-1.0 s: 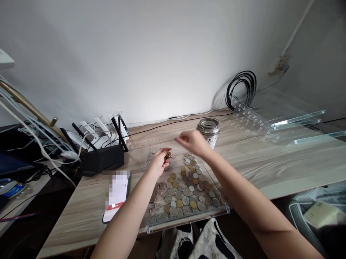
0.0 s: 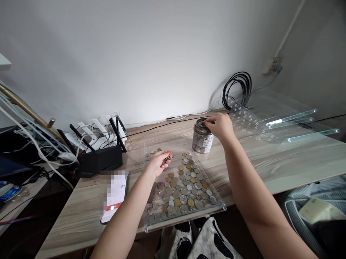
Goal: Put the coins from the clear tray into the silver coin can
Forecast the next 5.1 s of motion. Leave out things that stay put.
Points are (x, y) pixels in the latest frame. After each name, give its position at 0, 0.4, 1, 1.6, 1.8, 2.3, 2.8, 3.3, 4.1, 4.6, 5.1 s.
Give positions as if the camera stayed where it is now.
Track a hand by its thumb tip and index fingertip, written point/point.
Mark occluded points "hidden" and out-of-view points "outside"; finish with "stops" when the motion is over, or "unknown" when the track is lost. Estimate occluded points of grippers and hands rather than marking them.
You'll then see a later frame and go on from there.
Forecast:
gold coin: hidden hidden (168, 147) (204, 123) hidden hidden hidden hidden hidden hidden hidden
left hand: (171, 154)/(171, 154) (170, 151)/(171, 154) (167, 153)/(167, 153) (166, 155)/(168, 152) (168, 154)/(171, 149) (172, 153)/(175, 148) (168, 155)/(172, 154) (163, 147)/(168, 154) (167, 150)/(172, 154) (173, 153)/(175, 157) (171, 151)/(171, 155)
right hand: (205, 122)/(205, 122) (200, 122)/(198, 121) (174, 144)/(170, 145) (207, 122)/(205, 122) (199, 123)/(196, 121) (172, 154)/(166, 153) (208, 123)/(203, 121) (164, 156)/(165, 157) (169, 150)/(169, 149) (206, 122)/(205, 120) (176, 146)/(173, 144)

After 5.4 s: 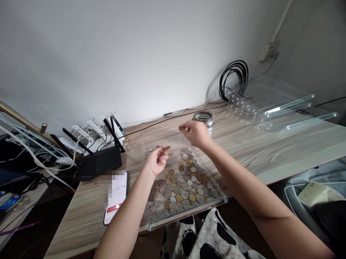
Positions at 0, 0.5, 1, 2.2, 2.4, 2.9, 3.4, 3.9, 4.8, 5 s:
handful of mixed coins: (160, 157) (161, 155) (160, 155) (167, 154) stops
left hand: (163, 148)/(168, 148) (161, 150)/(162, 147) (158, 148)/(160, 147) (171, 148)/(166, 137) (166, 150)/(168, 145) (167, 151)/(167, 146) (166, 150)/(167, 143) (167, 153)/(165, 145) (165, 154)/(170, 146) (164, 150)/(169, 147)
right hand: (182, 130)/(179, 130) (199, 117)/(199, 117) (166, 155)/(163, 155) (170, 146)/(170, 149) (184, 127)/(183, 128) (203, 115)/(202, 114) (175, 134)/(174, 135) (204, 116)/(202, 114) (177, 140)/(173, 140) (205, 114)/(203, 113)

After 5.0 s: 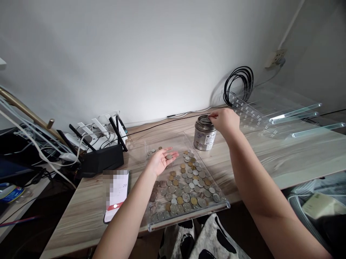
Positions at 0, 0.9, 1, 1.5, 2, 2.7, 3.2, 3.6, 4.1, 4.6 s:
handful of mixed coins: hidden hidden hidden hidden hidden (178, 199) (179, 200) (182, 200) (182, 194) (170, 183)
left hand: (167, 150)/(172, 148) (166, 144)/(175, 145) (170, 147)/(176, 148) (176, 159)/(179, 158) (182, 203)/(182, 190) (176, 211)/(181, 203) (181, 210)/(185, 208) (180, 212)/(188, 208) (184, 199)/(188, 199) (169, 173)/(170, 175)
right hand: (210, 117)/(208, 116) (191, 125)/(188, 126) (203, 118)/(201, 118) (198, 138)/(195, 136) (197, 204)/(182, 185) (204, 202)/(196, 198) (204, 203)/(195, 200) (206, 203)/(199, 202) (209, 186)/(207, 184) (201, 188)/(193, 183)

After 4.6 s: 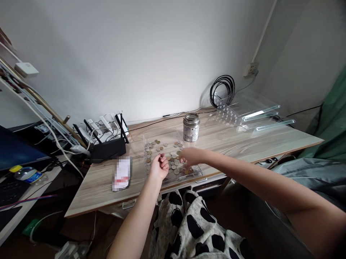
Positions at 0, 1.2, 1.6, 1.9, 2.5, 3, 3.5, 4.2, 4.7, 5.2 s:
handful of mixed coins: (162, 161) (163, 161) (164, 145) (162, 141) stops
left hand: (162, 155)/(162, 155) (163, 156)/(165, 153) (164, 140)/(167, 139) (163, 138)/(167, 136) (168, 138)/(166, 142) (166, 137)/(166, 141) (163, 141)/(164, 140) (161, 139)/(163, 137) (165, 143)/(167, 138) (163, 140)/(165, 135)
right hand: (185, 164)/(180, 162) (185, 165)/(184, 165) (165, 141)/(164, 141) (172, 123)/(171, 124) (192, 114)/(191, 114) (174, 126)/(171, 126) (194, 116)/(192, 115) (164, 138)/(163, 139) (192, 115)/(191, 116) (165, 138)/(163, 138)

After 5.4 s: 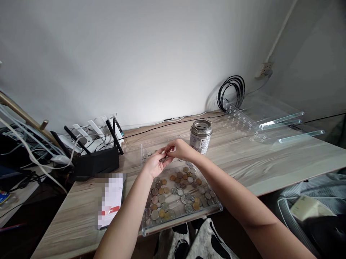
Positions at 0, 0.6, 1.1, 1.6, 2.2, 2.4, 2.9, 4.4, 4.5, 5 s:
left hand: (166, 154)/(168, 148) (169, 158)/(171, 150) (162, 149)/(169, 149) (165, 160)/(169, 150) (162, 149)/(169, 149) (158, 147)/(168, 148) (163, 152)/(169, 149) (155, 152)/(159, 147) (159, 156)/(161, 153) (166, 189)/(168, 180)
right hand: (169, 155)/(165, 155) (203, 125)/(200, 123) (172, 147)/(168, 146) (200, 123)/(198, 124) (200, 122)/(198, 120) (168, 154)/(165, 153) (200, 121)/(203, 122) (174, 153)/(172, 151) (165, 165)/(163, 154) (168, 194)/(160, 184)

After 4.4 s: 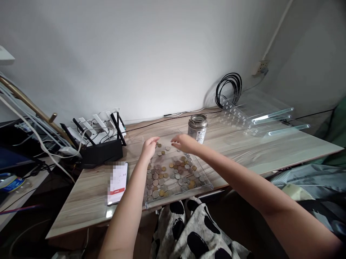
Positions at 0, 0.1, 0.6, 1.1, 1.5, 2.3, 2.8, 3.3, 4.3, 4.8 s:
handful of mixed coins: hidden hidden hidden (164, 178) (162, 182) (163, 188) (163, 189) (162, 188) (145, 168) (144, 176)
left hand: (156, 143)/(159, 139) (159, 147)/(162, 144) (166, 174)/(168, 167) (161, 182)/(168, 177) (158, 185)/(162, 181) (164, 194)/(166, 194) (162, 195)/(166, 198) (162, 194)/(164, 198) (142, 164)/(144, 161) (145, 168)/(145, 171)
right hand: (173, 143)/(171, 142) (165, 154)/(163, 145) (168, 178)/(160, 171) (171, 190)/(166, 172) (169, 193)/(166, 189) (177, 189)/(172, 182) (183, 189)/(179, 187) (188, 189)/(184, 190) (165, 196)/(161, 195) (162, 165)/(160, 161)

